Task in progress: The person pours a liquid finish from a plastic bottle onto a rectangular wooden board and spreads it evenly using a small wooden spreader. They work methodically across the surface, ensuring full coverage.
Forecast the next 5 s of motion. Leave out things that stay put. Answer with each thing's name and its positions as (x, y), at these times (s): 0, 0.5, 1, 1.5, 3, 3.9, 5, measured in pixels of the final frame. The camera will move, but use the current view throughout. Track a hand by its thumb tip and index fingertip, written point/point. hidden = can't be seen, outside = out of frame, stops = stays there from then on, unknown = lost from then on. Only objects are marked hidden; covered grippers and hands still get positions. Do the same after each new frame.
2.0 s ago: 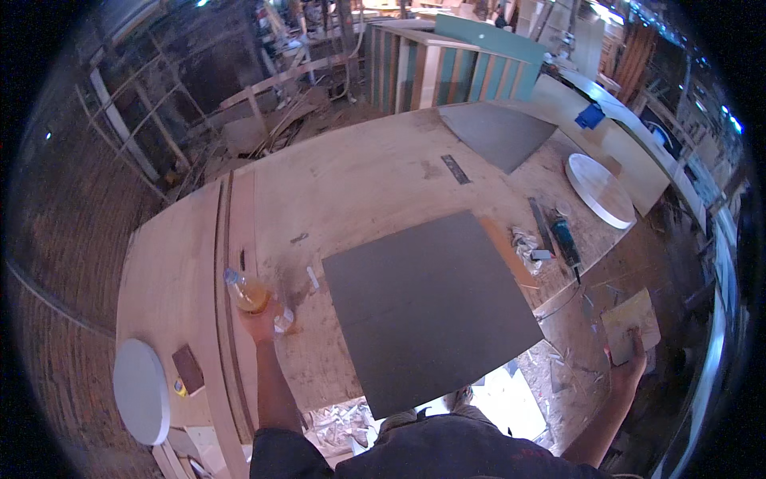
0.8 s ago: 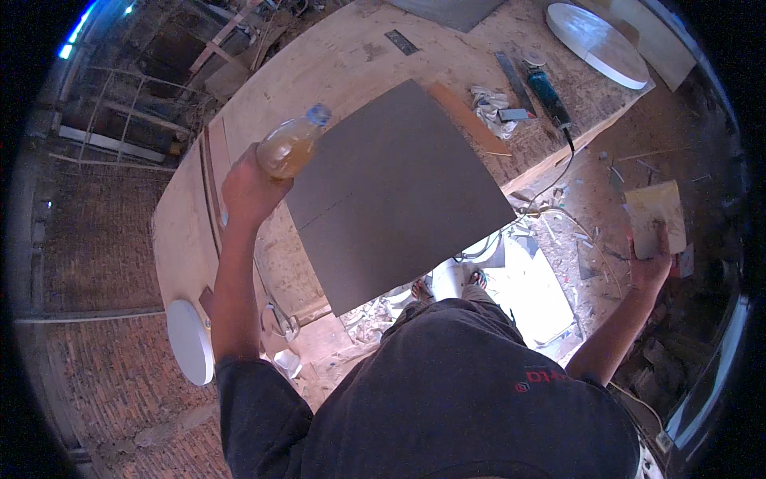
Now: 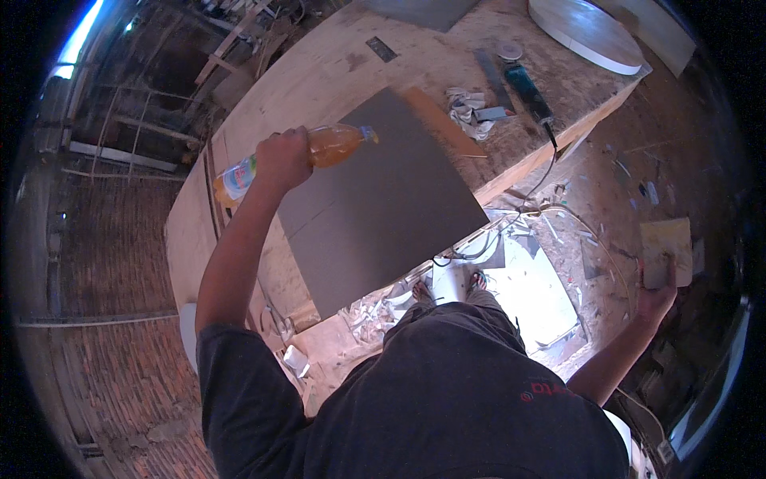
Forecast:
plastic bottle of amber liquid: (297, 156) (267, 175) (246, 209) (282, 193) (237, 248) stops
small flat wooden spreader: (666, 251) (656, 252) (596, 218) (367, 195) (409, 171) (444, 148) (453, 137)
left hand: (303, 161)/(299, 141) (273, 172)/(270, 161) (255, 213)/(251, 196) (286, 210)/(276, 189) (279, 264)/(244, 274) (420, 282)/(407, 247) (424, 276)/(407, 247)
right hand: (667, 263)/(668, 253) (658, 265)/(658, 253) (597, 232)/(602, 218) (387, 220)/(364, 187) (429, 175)/(407, 163) (454, 129)/(445, 141) (470, 115)/(455, 122)

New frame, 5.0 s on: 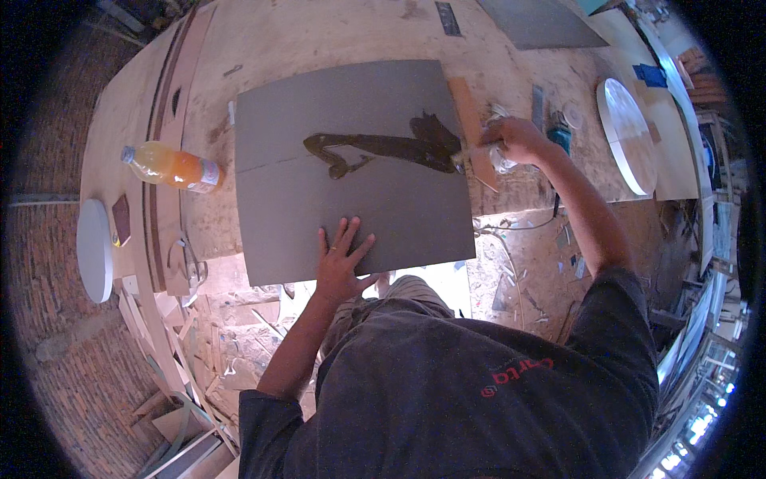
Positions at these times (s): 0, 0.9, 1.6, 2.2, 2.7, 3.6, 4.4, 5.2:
small flat wooden spreader: (473, 152) (452, 135) (486, 207) (417, 147) (461, 220) (426, 208) (439, 224) (420, 275)
left hand: (378, 275)/(373, 238) (369, 276)/(372, 239) (367, 276)/(365, 239) (336, 278)/(335, 249) (338, 277)/(337, 248) (343, 273)/(340, 246) (339, 274)/(337, 245) (336, 274)/(336, 245)
right hand: (502, 145)/(483, 141) (480, 138)/(459, 133) (503, 197)/(490, 196) (446, 154)/(430, 143) (486, 215)/(470, 213) (445, 226)/(436, 215) (451, 237)/(449, 225) (435, 285)/(433, 278)

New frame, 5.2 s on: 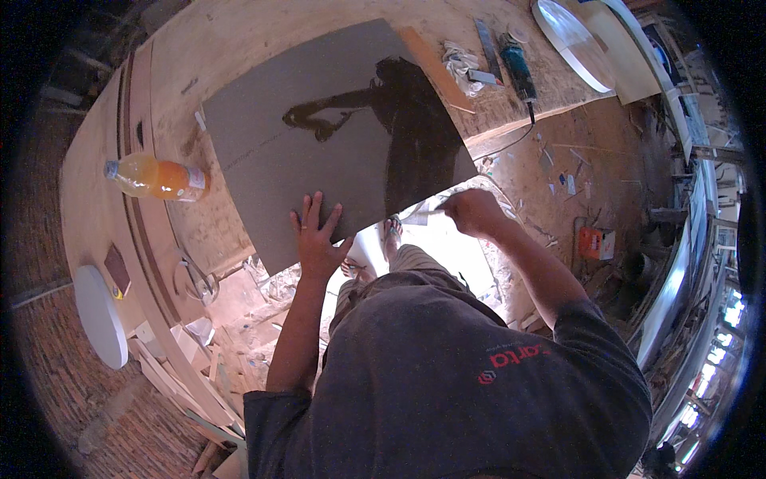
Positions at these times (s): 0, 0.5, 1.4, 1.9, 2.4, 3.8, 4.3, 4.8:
small flat wooden spreader: (431, 212) (389, 77) (383, 175) (414, 149) (358, 89) (358, 95) (339, 82) (345, 211)
left hand: (349, 238)/(341, 207) (347, 240)/(340, 207) (348, 246)/(336, 207) (313, 259)/(305, 223) (312, 268)/(303, 229) (274, 231)/(246, 225) (281, 230)/(276, 226) (282, 225)/(279, 221)
right hand: (449, 216)/(444, 211) (412, 88)/(404, 77) (414, 184)/(401, 178) (417, 155)/(419, 161) (380, 93)/(368, 84) (374, 102)/(370, 94) (360, 67)/(357, 62) (376, 212)/(361, 208)

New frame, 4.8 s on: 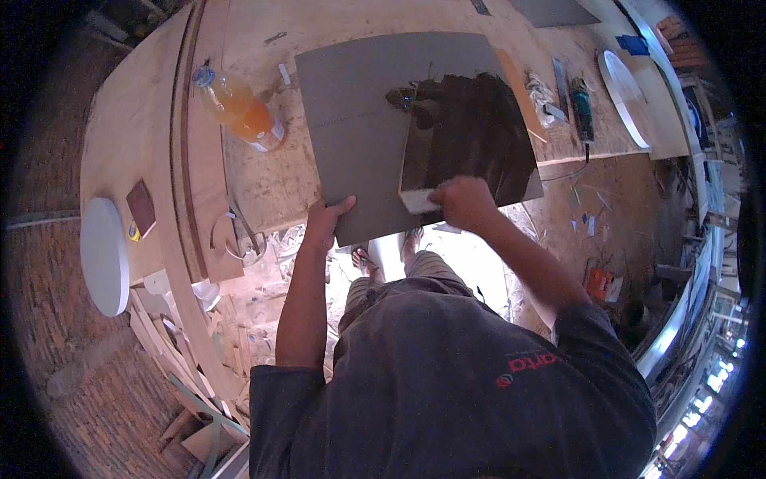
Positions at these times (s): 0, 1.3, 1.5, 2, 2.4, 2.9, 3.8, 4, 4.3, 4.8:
small flat wooden spreader: (421, 200) (399, 143) (405, 197) (439, 127) (400, 97) (311, 131) (319, 166) (377, 152) (424, 151) (379, 160)
left hand: (354, 199)/(345, 195) (345, 207)/(346, 207) (347, 207)/(349, 206) (349, 201)/(349, 193) (355, 210)/(353, 203) (359, 211)/(356, 206) (359, 230)/(362, 231) stops
right hand: (452, 208)/(437, 201) (432, 141)/(419, 136) (438, 199)/(423, 193) (453, 137)/(451, 127) (412, 108)/(416, 105) (321, 144)/(328, 137) (336, 183)/(340, 176) (394, 175)/(389, 162) (432, 177)/(430, 165) (408, 185)/(398, 171)

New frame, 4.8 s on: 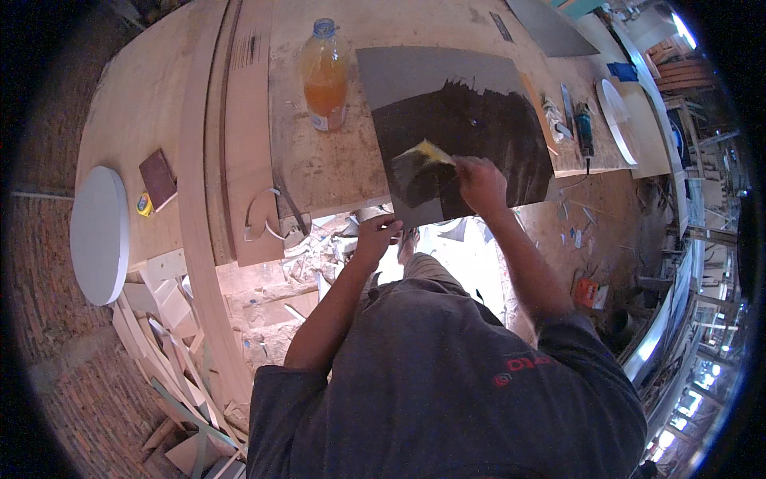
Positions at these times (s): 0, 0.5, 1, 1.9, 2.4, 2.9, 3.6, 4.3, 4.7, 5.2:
small flat wooden spreader: (436, 153) (439, 167) (454, 217) (444, 95) (370, 124) (395, 111) (423, 199) (454, 170) (414, 125) (415, 137)
left hand: (401, 223)/(400, 220) (395, 215)/(401, 211) (393, 211)/(400, 207) (387, 220)/(387, 211) (394, 215)/(396, 207) (394, 216)/(396, 211) (391, 214)/(398, 213) (383, 218)/(386, 214) (382, 232)/(385, 229) (385, 224)/(388, 224)
right hand: (461, 177)/(452, 165) (462, 182)/(458, 174) (474, 220)/(475, 216) (450, 106)/(450, 105) (385, 131)/(390, 129) (418, 115)/(408, 112) (453, 194)/(435, 191) (472, 171)/(465, 167) (435, 116)/(423, 114) (440, 132)/(428, 131)

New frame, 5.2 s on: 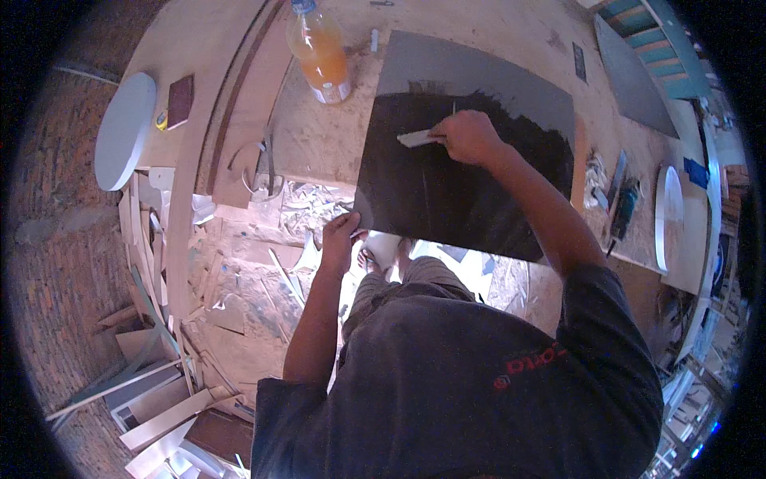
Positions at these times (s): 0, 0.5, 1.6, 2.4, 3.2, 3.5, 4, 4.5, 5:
small flat wooden spreader: (420, 138) (436, 237) (451, 126) (519, 206) (490, 98) (483, 175) (495, 252) (524, 137) (518, 122)
dark gray rectangular board: (469, 143) (476, 144) (471, 150) (473, 148) (475, 153) (474, 153) (474, 152) (479, 156) (479, 156)
left hand: (356, 214)/(361, 214) (359, 206)/(364, 206) (345, 221)/(348, 218) (349, 212)/(353, 211) (334, 226)/(336, 222) (340, 222)/(343, 218) (343, 213)/(346, 209) (355, 246)/(368, 235) (442, 251)/(443, 247)
right hand: (449, 142)/(438, 136) (463, 241)/(451, 235) (475, 133)/(469, 126) (520, 220)/(524, 209) (506, 111)/(503, 107) (513, 186)/(503, 177) (515, 255)/(512, 247) (541, 153)/(534, 143) (535, 133)/(529, 126)

